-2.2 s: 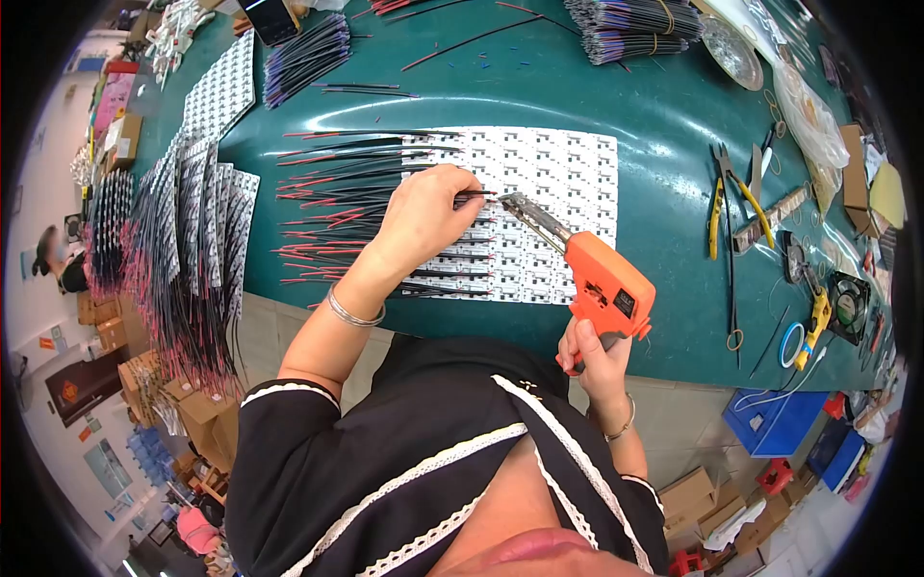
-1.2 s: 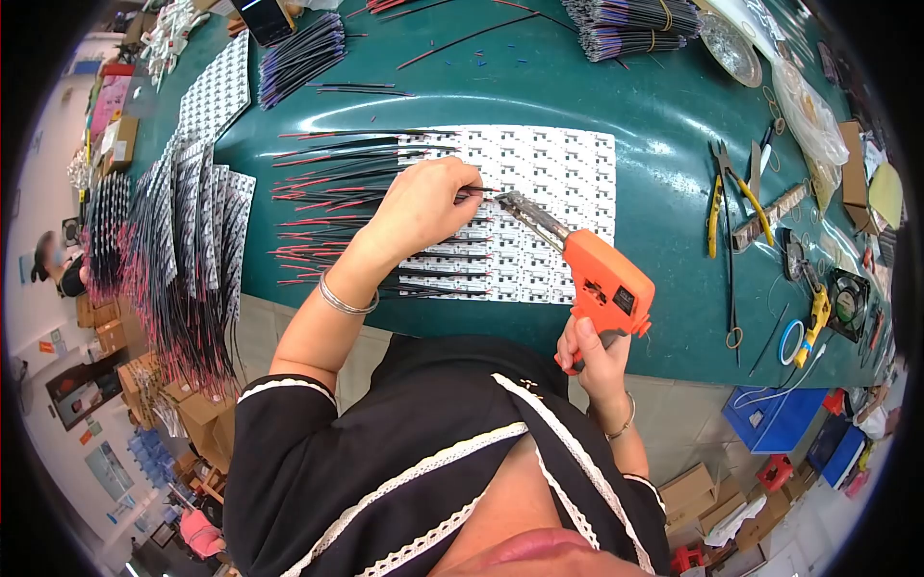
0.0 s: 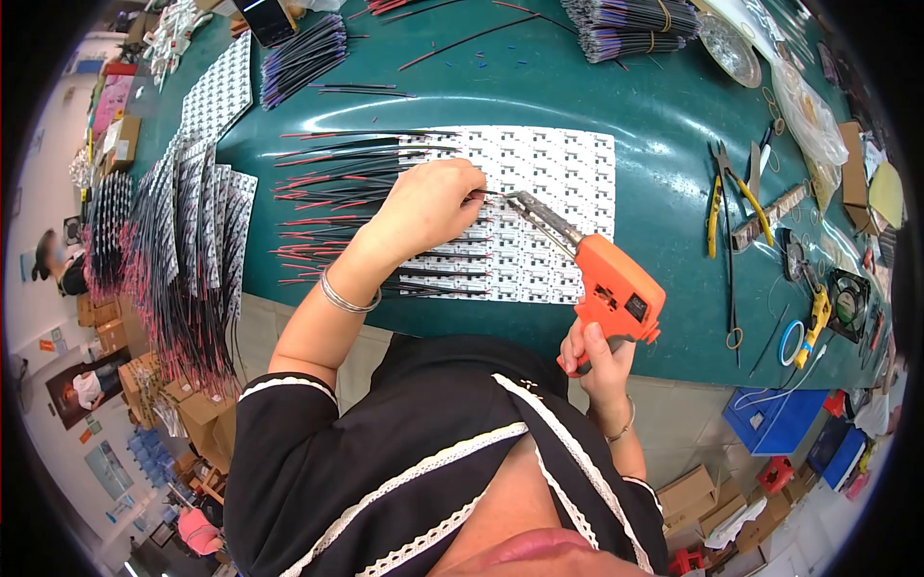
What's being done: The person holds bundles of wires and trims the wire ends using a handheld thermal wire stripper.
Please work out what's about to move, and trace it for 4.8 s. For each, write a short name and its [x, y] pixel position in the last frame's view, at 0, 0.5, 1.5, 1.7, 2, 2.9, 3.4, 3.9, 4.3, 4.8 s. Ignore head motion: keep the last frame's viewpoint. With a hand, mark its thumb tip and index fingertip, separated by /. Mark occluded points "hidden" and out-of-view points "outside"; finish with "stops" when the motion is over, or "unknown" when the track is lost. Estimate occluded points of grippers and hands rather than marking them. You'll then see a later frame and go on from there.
orange soldering gun: [615, 284] [623, 270] [605, 254] [602, 254] [616, 258] [670, 243] [736, 209] stops
left hand: [477, 198]/[474, 192] [474, 184]/[474, 176] [473, 180]/[471, 177] [474, 181]/[472, 177] [473, 179]/[471, 177] [472, 186]/[471, 181] outside outside outside outside
right hand: [590, 323]/[579, 310] [599, 310]/[586, 294] [584, 296]/[576, 286] [582, 296]/[574, 290] [590, 299]/[580, 283] [648, 281]/[633, 254] [720, 238]/[696, 204] [712, 240]/[696, 208] stops

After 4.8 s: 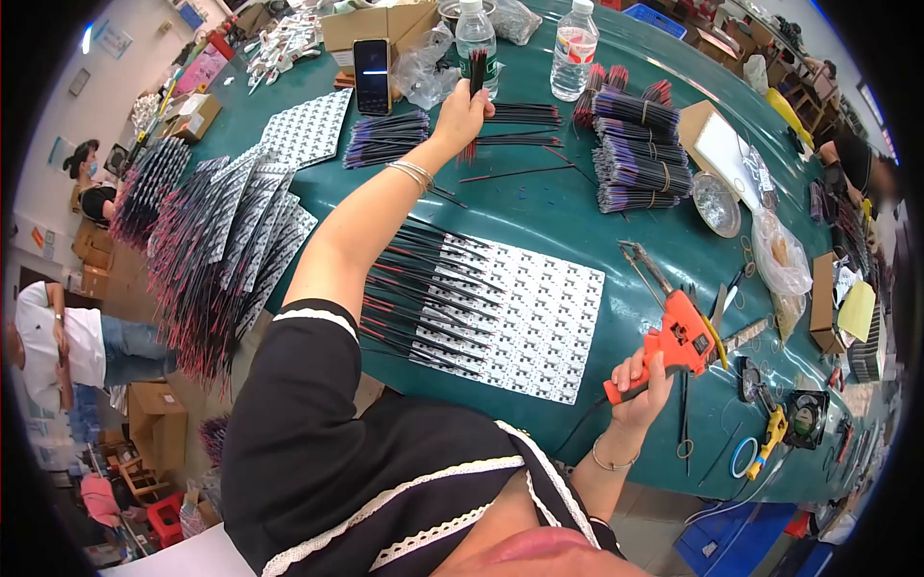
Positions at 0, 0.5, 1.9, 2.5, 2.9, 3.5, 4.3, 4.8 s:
orange soldering gun: [683, 333] [679, 330] [599, 385] [567, 378] [564, 377] [568, 378] [570, 380] [583, 376]
bundle of red and black wires: [474, 104] [486, 213] [469, 273] [461, 286] [466, 287] [467, 287] [473, 279] [470, 277]
left hand: [488, 89]/[482, 95] [511, 215]/[499, 205] [489, 283]/[481, 274] [483, 296]/[478, 286] [483, 295]/[477, 288] stops
right hand: [664, 353]/[654, 331] [665, 351]/[648, 329] [565, 407]/[571, 388] [542, 399]/[538, 395] [538, 398]/[536, 399] [542, 401]/[539, 394] [546, 401]/[541, 397] [560, 397]/[559, 387]

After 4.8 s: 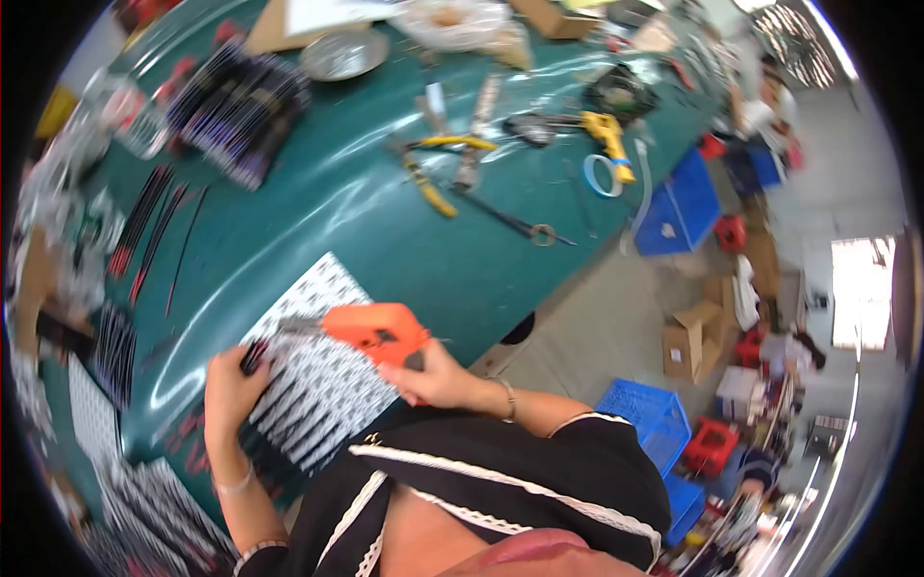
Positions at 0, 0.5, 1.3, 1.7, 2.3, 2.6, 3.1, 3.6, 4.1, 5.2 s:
orange soldering gun: [375, 330] [369, 326] [370, 322] [368, 322] [381, 316] [376, 314] [373, 325] [360, 333] stops
bundle of red and black wires: [240, 375] [239, 374] [245, 372] [246, 374] [236, 375] [236, 372] [227, 369] [236, 372] [239, 368] [232, 357]
left hand: [261, 363]/[250, 365] [259, 361]/[252, 360] [260, 359]/[249, 362] [260, 363]/[251, 361] [255, 362]/[245, 354] [253, 358]/[245, 351] [242, 352]/[239, 349] [253, 355]/[245, 351] stops
right hand: [380, 370]/[375, 358] [376, 368]/[366, 351] [375, 364]/[370, 354] [374, 364]/[371, 358] [382, 359]/[379, 360] [380, 356]/[391, 371] [375, 368]/[377, 367] [364, 373]/[372, 378] [361, 373]/[364, 370] [364, 375]/[366, 371]

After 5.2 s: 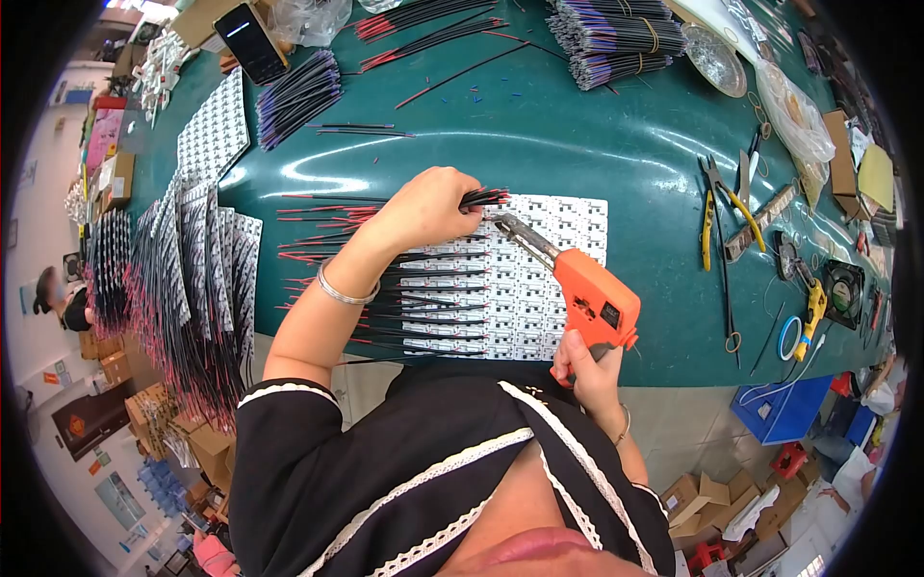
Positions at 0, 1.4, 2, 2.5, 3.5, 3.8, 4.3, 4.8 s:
orange soldering gun: [593, 296] [617, 277] [600, 276] [591, 272] [614, 279] [638, 294] [655, 350] [637, 414]
bundle of red and black wires: [448, 202] [437, 185] [439, 195] [441, 195] [445, 185] [437, 190] [414, 205] [462, 349]
left hand: [476, 213]/[464, 208] [472, 188]/[464, 182] [474, 200]/[462, 192] [475, 198]/[461, 191] [476, 195]/[468, 188] [477, 196]/[471, 185] [456, 212]/[467, 196] [493, 359]/[489, 341]
right hand: [569, 332]/[565, 326] [587, 317]/[584, 310] [575, 311]/[571, 303] [569, 309]/[566, 312] [585, 315]/[580, 311] [608, 328]/[602, 308] [621, 377]/[618, 354] [608, 436]/[604, 416]

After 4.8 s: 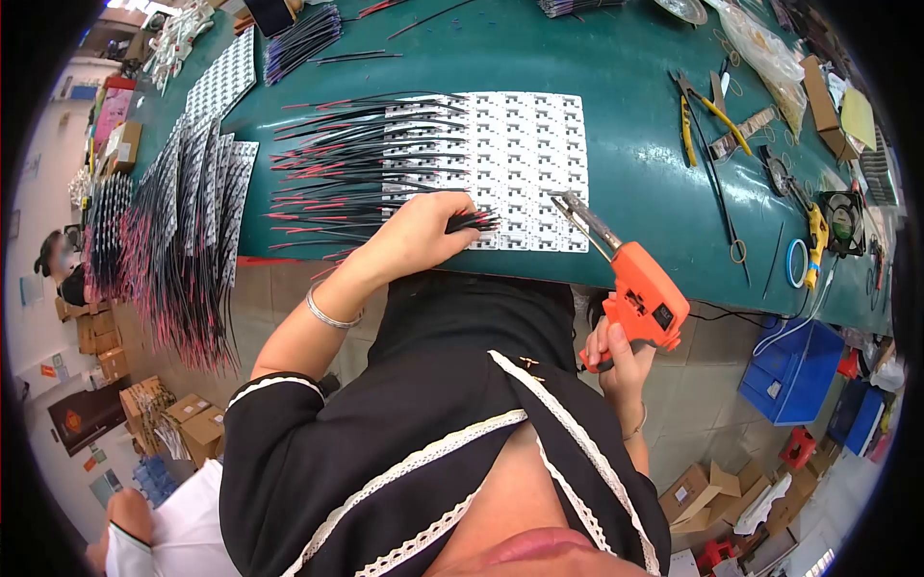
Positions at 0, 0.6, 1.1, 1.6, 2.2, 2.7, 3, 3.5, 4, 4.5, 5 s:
orange soldering gun: [645, 294] [619, 326] [606, 318] [615, 317] [609, 317] [632, 312] [640, 304] [628, 302] [611, 302] stops
bundle of red and black wires: [440, 226] [449, 233] [452, 234] [456, 229] [459, 224] [460, 224] [456, 185] [448, 192] [449, 214] [454, 214] [457, 207]
left hand: [474, 237]/[470, 220] [484, 238]/[470, 232] [484, 239]/[467, 232] [485, 236]/[470, 230] [485, 235]/[470, 229] [489, 232]/[473, 224] [487, 188]/[478, 179] [483, 199]/[479, 192] [485, 220]/[476, 208] stops
right hand: [616, 322]/[607, 304] [594, 361]/[591, 339] [582, 351]/[583, 332] [589, 351]/[588, 331] [585, 352]/[585, 328] [608, 344]/[598, 324] [615, 337]/[604, 320] [603, 336]/[596, 309] [588, 339]/[584, 318] [584, 332]/[582, 317] [590, 333]/[584, 332]

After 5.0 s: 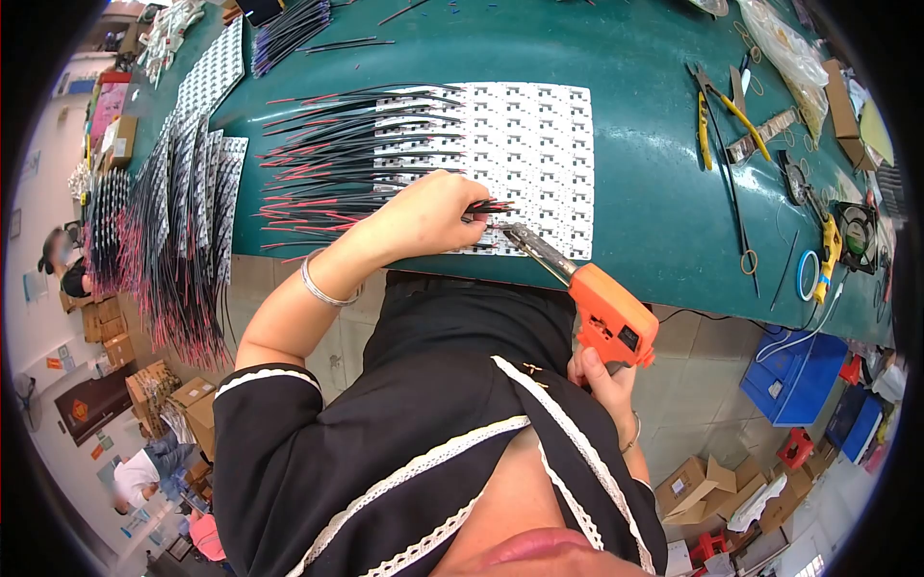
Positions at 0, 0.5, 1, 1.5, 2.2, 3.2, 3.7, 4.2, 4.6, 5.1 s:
orange soldering gun: [611, 313] [638, 308] [667, 301] [668, 301] [646, 303] [615, 297] [611, 292] [614, 291] [626, 292] [636, 280]
bundle of red and black wires: [450, 211] [456, 212] outside outside [450, 195] [443, 201] [444, 203] [445, 194] [450, 195] [440, 181]
left hand: [479, 222]/[476, 212] [478, 219]/[475, 212] outside outside [482, 203]/[475, 185] [479, 205]/[464, 197] [478, 205]/[465, 195] [484, 204]/[472, 195] [480, 206]/[473, 197] [478, 181]/[471, 170]
right hand: [588, 350]/[582, 347] [611, 342]/[600, 327] [635, 332]/[631, 307] [638, 333]/[633, 307] [617, 339]/[610, 307] [590, 332]/[587, 349] [584, 331]/[582, 324] [590, 331]/[583, 327] [598, 329]/[592, 322] [610, 319]/[600, 297]

